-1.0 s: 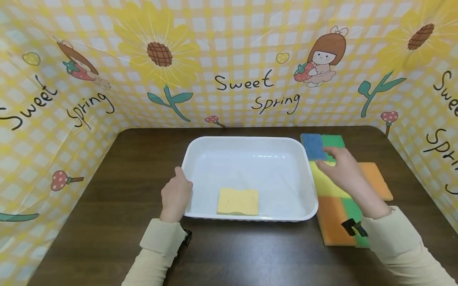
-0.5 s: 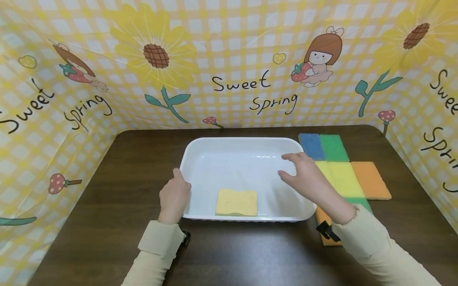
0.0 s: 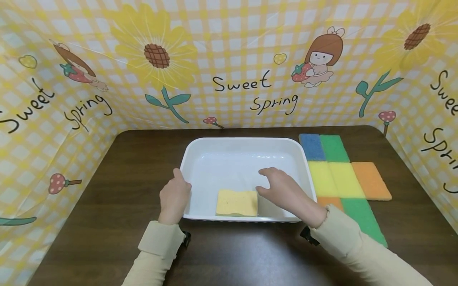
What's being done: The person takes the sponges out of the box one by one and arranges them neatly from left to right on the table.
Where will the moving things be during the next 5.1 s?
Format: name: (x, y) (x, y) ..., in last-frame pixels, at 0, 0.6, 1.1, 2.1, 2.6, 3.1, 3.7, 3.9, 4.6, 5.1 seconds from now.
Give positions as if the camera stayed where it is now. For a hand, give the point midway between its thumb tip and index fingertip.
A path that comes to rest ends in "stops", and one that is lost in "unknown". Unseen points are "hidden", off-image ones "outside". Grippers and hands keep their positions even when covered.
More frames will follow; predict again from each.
pale yellow sponge: (237, 203) (237, 203) (237, 203) (237, 203) (237, 203) (236, 204) (238, 199) (241, 194) (259, 179) (277, 172)
right hand: (251, 179) (242, 192) (239, 194) (239, 198) (237, 197) (237, 198) (239, 194) (243, 188) (261, 175) (281, 169)

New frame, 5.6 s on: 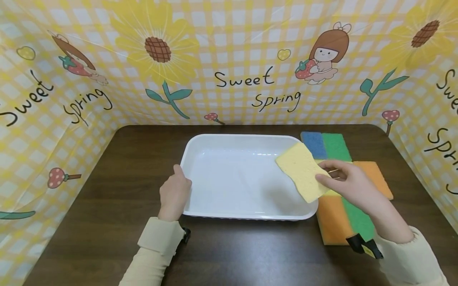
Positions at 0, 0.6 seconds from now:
pale yellow sponge: (304, 172) (335, 176)
right hand: (307, 170) (339, 175)

